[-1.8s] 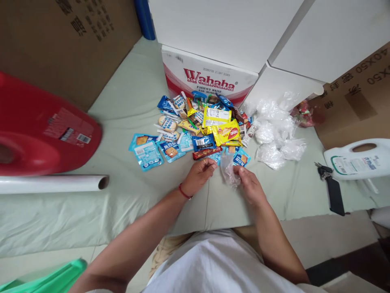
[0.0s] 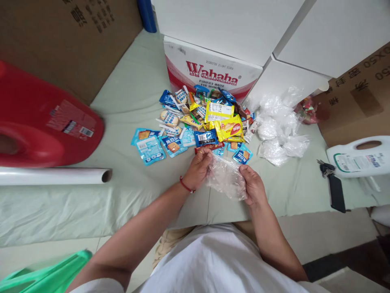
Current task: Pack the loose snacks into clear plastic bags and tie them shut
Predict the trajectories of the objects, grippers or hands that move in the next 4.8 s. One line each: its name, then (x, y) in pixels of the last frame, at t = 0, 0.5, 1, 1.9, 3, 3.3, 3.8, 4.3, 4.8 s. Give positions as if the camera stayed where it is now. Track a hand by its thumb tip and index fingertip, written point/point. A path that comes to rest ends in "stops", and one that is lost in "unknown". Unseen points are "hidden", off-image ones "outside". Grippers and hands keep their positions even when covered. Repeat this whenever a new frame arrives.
clear plastic bag: (227, 177) (223, 175) (225, 181) hidden (233, 187) (235, 183) (237, 189) (213, 194) (218, 183)
left hand: (215, 153)/(210, 157) (214, 153)/(209, 155) (221, 165)/(221, 165) (214, 202)/(204, 221) (228, 169)/(223, 176) (221, 167)/(221, 172) (213, 170)/(213, 175) (191, 173)/(186, 177) (196, 170)/(196, 175)
right hand: (241, 165)/(240, 171) (245, 163)/(244, 162) (232, 167)/(233, 171) unknown

